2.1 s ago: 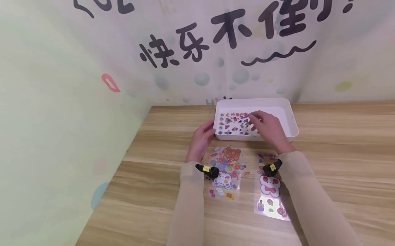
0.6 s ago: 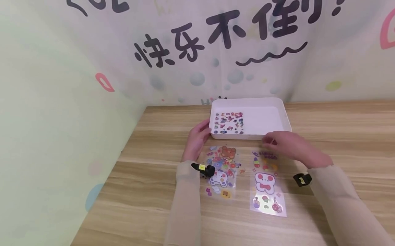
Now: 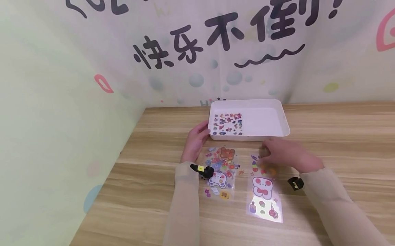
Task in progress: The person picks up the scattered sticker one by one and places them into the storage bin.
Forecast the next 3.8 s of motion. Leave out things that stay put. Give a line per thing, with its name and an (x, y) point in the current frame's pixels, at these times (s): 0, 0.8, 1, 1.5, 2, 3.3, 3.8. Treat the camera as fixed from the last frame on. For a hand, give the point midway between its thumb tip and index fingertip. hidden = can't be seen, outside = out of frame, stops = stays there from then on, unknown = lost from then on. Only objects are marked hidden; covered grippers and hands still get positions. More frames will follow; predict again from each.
clear sticker sheet with white bunny: (264, 187) (263, 187) (263, 187) (260, 182) (260, 176) (265, 164) (262, 159)
right hand: (259, 157) (261, 162) (261, 159) (264, 154) (266, 148) (271, 136) (273, 133)

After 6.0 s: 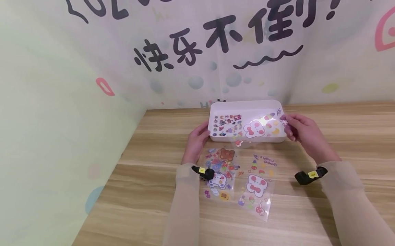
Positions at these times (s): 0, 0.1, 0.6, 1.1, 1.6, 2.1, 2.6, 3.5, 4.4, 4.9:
clear sticker sheet with white bunny: (257, 129) (256, 128) (258, 125) (250, 121) (242, 117) (236, 117) (235, 117) (236, 119) (236, 122) (236, 124)
right hand: (284, 118) (284, 118) (286, 117) (278, 115) (269, 114) (263, 115) (259, 114) (259, 115) (258, 117) (258, 118)

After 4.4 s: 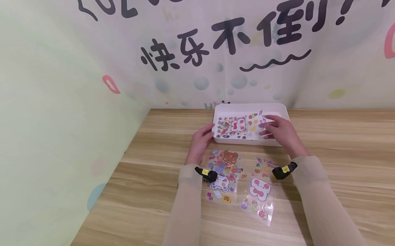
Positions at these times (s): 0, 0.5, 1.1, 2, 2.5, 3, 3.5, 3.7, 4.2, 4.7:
right hand: (263, 120) (263, 121) (260, 122) (256, 128) stops

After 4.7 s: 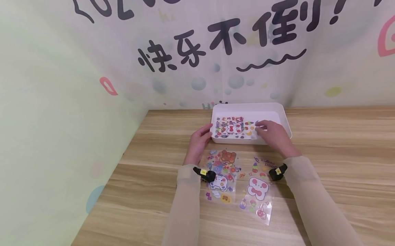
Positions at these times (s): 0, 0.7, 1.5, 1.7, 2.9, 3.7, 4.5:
right hand: (255, 128) (252, 126) (261, 156) (262, 160) (261, 171) (261, 166) (266, 156)

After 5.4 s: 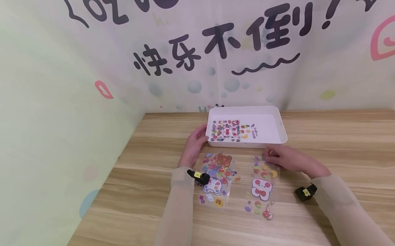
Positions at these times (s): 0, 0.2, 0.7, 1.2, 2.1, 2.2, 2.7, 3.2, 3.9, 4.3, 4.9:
clear sticker sheet with white bunny: (262, 189) (262, 186) (263, 186) (263, 181) (258, 160) (257, 157) (256, 150) (255, 149) (256, 147) (256, 146) (256, 142)
right hand: (265, 159) (266, 159) (267, 159) (268, 156) (273, 142) (274, 140) (277, 136) (279, 133) (280, 132) (281, 131) (283, 129)

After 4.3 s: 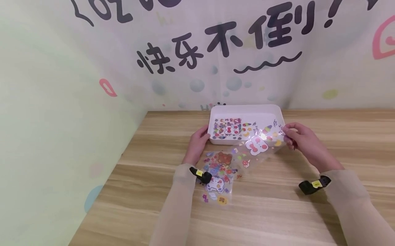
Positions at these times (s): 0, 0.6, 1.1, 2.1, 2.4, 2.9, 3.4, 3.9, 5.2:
clear sticker sheet with white bunny: (257, 144) (258, 140) (258, 136) (251, 120) (248, 117) (241, 117) (241, 115) (240, 117) (238, 124)
right hand: (282, 129) (284, 127) (284, 127) (276, 120) (274, 117) (267, 114) (266, 115) (264, 116) (257, 121)

